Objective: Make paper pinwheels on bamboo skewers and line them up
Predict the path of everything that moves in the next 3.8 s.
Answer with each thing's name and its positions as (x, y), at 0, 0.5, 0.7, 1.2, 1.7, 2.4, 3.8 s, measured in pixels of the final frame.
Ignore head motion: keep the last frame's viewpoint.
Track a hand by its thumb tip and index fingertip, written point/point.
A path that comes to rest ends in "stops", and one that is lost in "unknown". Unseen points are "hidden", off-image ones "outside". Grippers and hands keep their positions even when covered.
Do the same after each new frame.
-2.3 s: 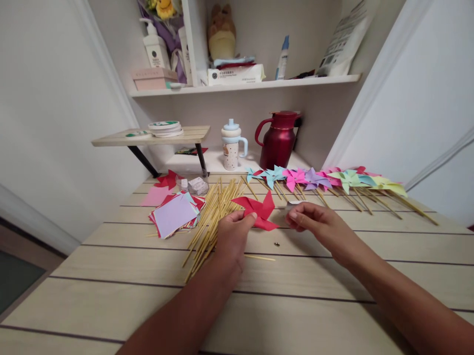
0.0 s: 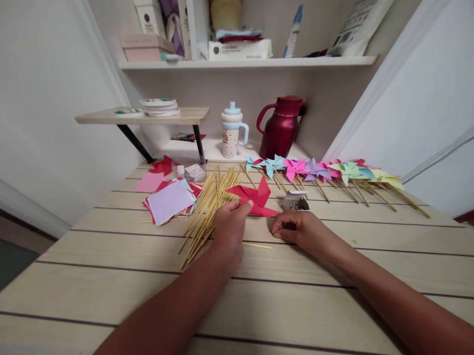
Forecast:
red paper pinwheel: (255, 199) (265, 199) (266, 198) (271, 199) (264, 198) (276, 201) (281, 207)
small metal thumbtack: hidden (293, 212) (288, 213) (287, 212) (294, 209) (283, 214) (285, 212)
left hand: (255, 201)/(252, 206) (263, 203)/(259, 206) (265, 203)/(261, 206) (267, 203)/(263, 208) (264, 202)/(259, 209) (274, 206)/(268, 212) (275, 211)/(274, 217)
right hand: (276, 232)/(277, 238) (295, 209)/(295, 212) (291, 211)/(291, 215) (287, 210)/(287, 216) (296, 206)/(297, 210) (286, 212)/(288, 218) (287, 211)/(288, 217)

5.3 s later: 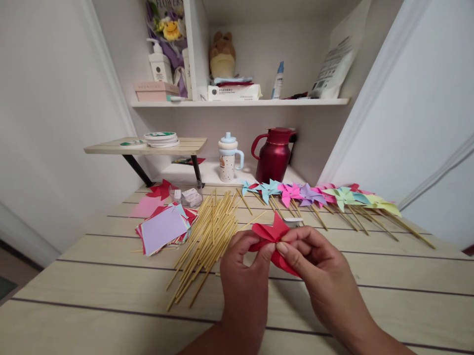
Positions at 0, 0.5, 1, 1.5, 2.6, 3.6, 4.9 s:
red paper pinwheel: (275, 242) (278, 242) (282, 246) (278, 241) (281, 239) (279, 235) (263, 238)
left hand: (270, 244)/(273, 245) (271, 243)/(275, 236) (276, 243)/(280, 240) (275, 241)/(275, 239) (263, 226)/(256, 219) (278, 241)/(284, 242) (260, 240)/(263, 247)
right hand: (279, 245)/(284, 245) (280, 243)/(285, 211) (283, 246)/(281, 232) (282, 242)/(276, 229) (282, 235)/(278, 226) (283, 238)/(286, 211) (273, 240)/(267, 238)

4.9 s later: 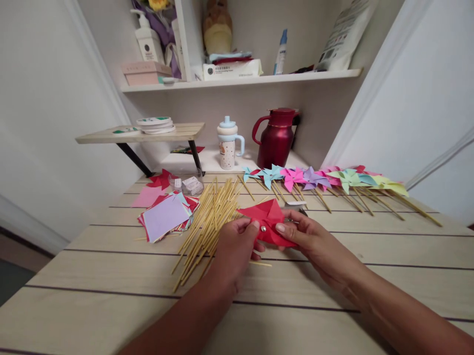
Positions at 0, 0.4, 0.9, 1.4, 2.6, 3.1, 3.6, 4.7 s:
red paper pinwheel: (265, 222) (261, 225) (267, 226) (267, 229) (265, 225) (259, 213) (253, 209) (272, 215)
small metal thumbtack: (263, 229) (259, 229) (268, 235) hidden (267, 261) stops
left hand: (262, 223)/(265, 230) (256, 223)/(260, 233) (267, 225)/(274, 237) (268, 230)/(275, 240) (260, 225)/(264, 233) (252, 213)/(255, 222) (243, 210)/(248, 217) (258, 208)/(268, 225)
right hand: (275, 223)/(269, 221) (283, 223)/(281, 224) (276, 235)/(272, 231) (277, 236)/(276, 242) (281, 227)/(274, 224) unknown

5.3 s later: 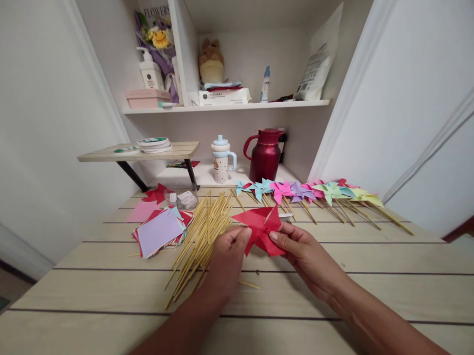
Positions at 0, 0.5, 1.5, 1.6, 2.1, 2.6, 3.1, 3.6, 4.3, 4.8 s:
red paper pinwheel: (261, 229) (263, 234) (263, 240) (262, 240) (267, 240) (265, 240) (253, 233) (263, 237) (260, 234) (260, 230)
left hand: (253, 227)/(259, 242) (250, 229)/(253, 243) (252, 233)/(257, 240) (252, 233)/(258, 241) (257, 234)/(258, 236) (259, 237)/(259, 242) (245, 230)/(246, 238) (255, 235)/(257, 240) stops
right hand: (268, 232)/(260, 226) (281, 221)/(265, 230) (265, 240)/(263, 241) (264, 240)/(262, 242) (267, 238)/(269, 246) (265, 239)/(274, 252) (270, 249)/(272, 244) (269, 250)/(266, 253) (271, 247)/(267, 252) (266, 253)/(264, 256)

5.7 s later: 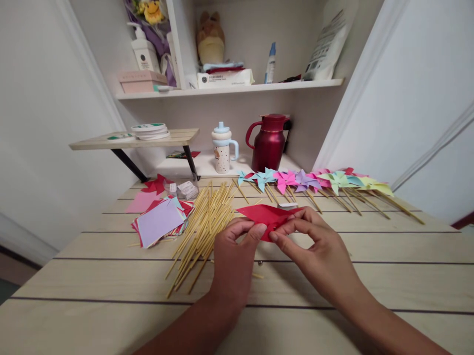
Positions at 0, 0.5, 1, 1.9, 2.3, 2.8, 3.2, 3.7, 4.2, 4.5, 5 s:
red paper pinwheel: (268, 219) (269, 219) (265, 224) (271, 231) (276, 234) (276, 230) (285, 218) (279, 229) (275, 231) (274, 230) (277, 232)
left hand: (263, 224)/(265, 234) (266, 226)/(267, 233) (259, 222)/(259, 227) (262, 228)/(262, 233) (267, 231)/(265, 238) (258, 220)/(259, 217) (265, 229)/(269, 219) (268, 229)/(266, 232) (266, 229)/(266, 231) (263, 228)/(265, 232) (264, 234)/(268, 238)
right hand: (275, 230)/(279, 240) (275, 231)/(282, 243) (283, 220)/(287, 197) (269, 233)/(271, 242) (271, 228)/(273, 243) (275, 223)/(271, 228) (284, 212)/(278, 218) (276, 223)/(272, 230) (275, 227)/(282, 244) (274, 229)/(281, 245) (273, 232)/(275, 238)

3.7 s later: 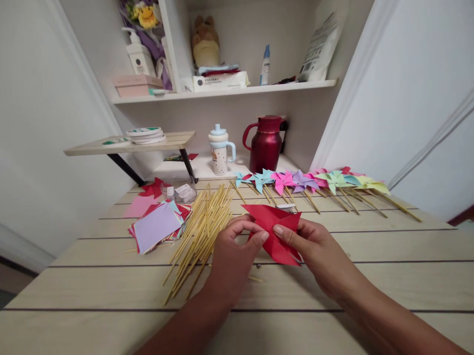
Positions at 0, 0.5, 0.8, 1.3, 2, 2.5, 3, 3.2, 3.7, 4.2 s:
red paper pinwheel: (276, 232) (272, 233) (271, 233) (274, 235) (286, 216) (270, 229) (262, 228) (248, 218) (248, 220) (257, 224)
left hand: (265, 232)/(264, 235) (263, 232)/(263, 234) (260, 231)/(262, 235) (261, 237)/(266, 241) (258, 221)/(257, 218) (271, 230)/(270, 225) (260, 226)/(258, 226) (245, 217)/(246, 223) (245, 217)/(248, 226) (254, 222)/(257, 225)
right hand: (273, 226)/(269, 233) (272, 229)/(280, 247) (271, 231)/(279, 247) (270, 235)/(272, 241) (289, 212)/(288, 204) (271, 227)/(268, 222) (280, 217)/(268, 221) (277, 222)/(277, 204) (270, 245)/(260, 230) (268, 243)/(263, 238)

